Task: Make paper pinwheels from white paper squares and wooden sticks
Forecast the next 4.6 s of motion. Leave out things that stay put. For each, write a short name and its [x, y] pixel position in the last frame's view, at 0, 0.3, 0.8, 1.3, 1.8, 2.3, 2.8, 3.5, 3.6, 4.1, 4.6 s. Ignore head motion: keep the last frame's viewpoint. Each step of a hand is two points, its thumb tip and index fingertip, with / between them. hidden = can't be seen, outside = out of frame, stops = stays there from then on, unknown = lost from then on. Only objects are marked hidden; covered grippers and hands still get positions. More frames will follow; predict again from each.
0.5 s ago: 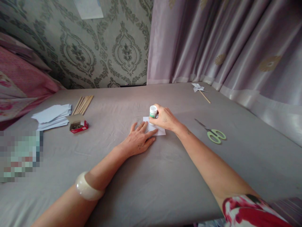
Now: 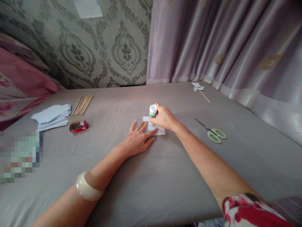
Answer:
green and white glue stick: [153, 113] [152, 115] [157, 110] [155, 99] [135, 109] [134, 116] [136, 120] [135, 120] [136, 120] [102, 109] [92, 115]
left hand: [154, 139]/[157, 131] [155, 139]/[158, 131] [154, 139]/[158, 131] [149, 124]/[148, 122] [140, 114]/[140, 110] [141, 122]/[136, 118] [142, 124]/[137, 116] [143, 126]/[139, 119] [143, 126]/[139, 118] [109, 113]/[108, 112] [97, 118]/[95, 116]
right hand: [151, 117]/[151, 112] [151, 119]/[151, 115] [154, 114]/[155, 109] [159, 87]/[158, 95] [139, 106]/[139, 114] [140, 115]/[137, 115] [143, 118]/[136, 115] [144, 119]/[138, 118] [144, 120]/[138, 118] [144, 118]/[143, 115] [147, 115]/[147, 113]

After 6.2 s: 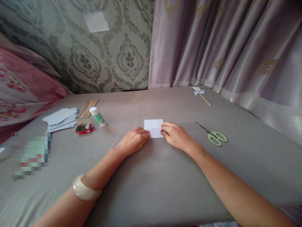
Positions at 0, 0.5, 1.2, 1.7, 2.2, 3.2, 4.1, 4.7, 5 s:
white paper square: [154, 128] [151, 128] [149, 129] [147, 128] stops
left hand: [150, 139]/[151, 140] [152, 141]/[149, 143] [146, 148]/[149, 148] [149, 148]/[150, 148] [152, 144]/[152, 142] stops
right hand: [162, 133]/[160, 135] [156, 139]/[155, 142] [156, 139]/[155, 142] [155, 137]/[154, 139] [155, 135]/[154, 136] [155, 135]/[155, 135] [154, 136]/[150, 135] stops

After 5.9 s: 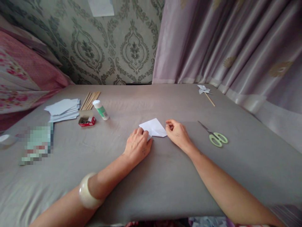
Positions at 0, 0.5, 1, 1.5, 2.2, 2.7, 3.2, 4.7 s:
left hand: [150, 139]/[147, 138] [144, 133]/[147, 129] [153, 141]/[157, 138] [152, 142]/[153, 144] [142, 136]/[146, 139] [141, 136]/[144, 138] stops
right hand: [168, 126]/[165, 123] [164, 130]/[162, 127] [167, 127]/[163, 125] [166, 128]/[162, 126] [159, 130]/[155, 129] [159, 131]/[153, 127] [152, 138]/[151, 135] [153, 139]/[151, 141]

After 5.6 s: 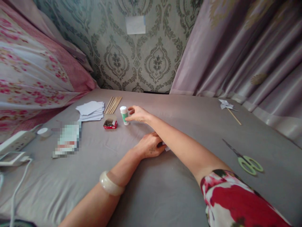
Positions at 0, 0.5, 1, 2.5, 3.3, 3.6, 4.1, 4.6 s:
green and white glue stick: [125, 116] [163, 106] [192, 133] [177, 133] [183, 131] [180, 133] stops
white paper square: [167, 148] [172, 137] [175, 142] stops
left hand: [164, 145]/[167, 144] [162, 142]/[168, 143] [166, 142]/[170, 143] [170, 148]/[171, 148] stops
right hand: [125, 120]/[127, 112] [155, 107]/[157, 111] [188, 135]/[189, 130] [177, 135]/[173, 129] [178, 132]/[180, 126] [179, 134]/[177, 127] [177, 134]/[180, 129] [174, 134]/[177, 126]

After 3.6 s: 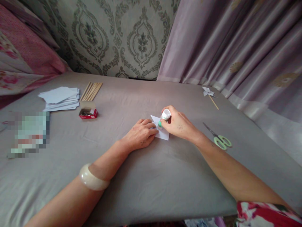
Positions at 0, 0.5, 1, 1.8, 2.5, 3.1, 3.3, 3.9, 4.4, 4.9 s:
green and white glue stick: [164, 119] [163, 118] [164, 118] [163, 119] [164, 117] [165, 119] [165, 117] [188, 109] [163, 111] [107, 95]
white paper square: [159, 129] [160, 129] [160, 129] [160, 129] [160, 129] [160, 129] [160, 129] [160, 128] [166, 131] [166, 131]
left hand: [155, 135]/[158, 134] [155, 135]/[158, 134] [156, 135]/[158, 134] [156, 135]/[159, 134] [156, 135]/[158, 134] [155, 135]/[158, 134] [155, 135]/[159, 134] [155, 134]/[158, 133] [158, 111]/[166, 114] [119, 99]/[115, 97]
right hand: [164, 121]/[162, 113] [162, 120]/[165, 115] [159, 120]/[162, 113] [161, 123]/[162, 118] [159, 121]/[163, 117] [158, 124]/[165, 121] [157, 122]/[165, 119] [187, 100]/[185, 108] [159, 117]/[159, 103] [180, 120]/[177, 116]

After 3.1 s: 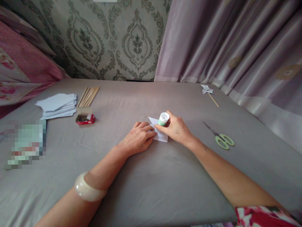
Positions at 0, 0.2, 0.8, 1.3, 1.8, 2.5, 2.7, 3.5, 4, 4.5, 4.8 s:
green and white glue stick: [162, 120] [162, 119] [186, 109] [157, 114] [101, 100] [94, 111] stops
left hand: [154, 138]/[157, 136] [154, 137]/[157, 136] [153, 137]/[157, 135] [153, 114]/[162, 116] [114, 103]/[110, 102] [100, 112]/[95, 114] [101, 112]/[94, 113] [100, 115]/[90, 115] [137, 122]/[134, 124] [146, 129]/[148, 123] [148, 135]/[151, 126]
right hand: [156, 126]/[163, 122] [155, 124]/[163, 120] [185, 100]/[183, 108] [154, 120]/[154, 106] [177, 121]/[175, 117] [164, 142]/[163, 139] [164, 142]/[164, 141] [165, 141]/[164, 141] [168, 139]/[166, 142] [169, 136]/[166, 138] [163, 144]/[162, 144]

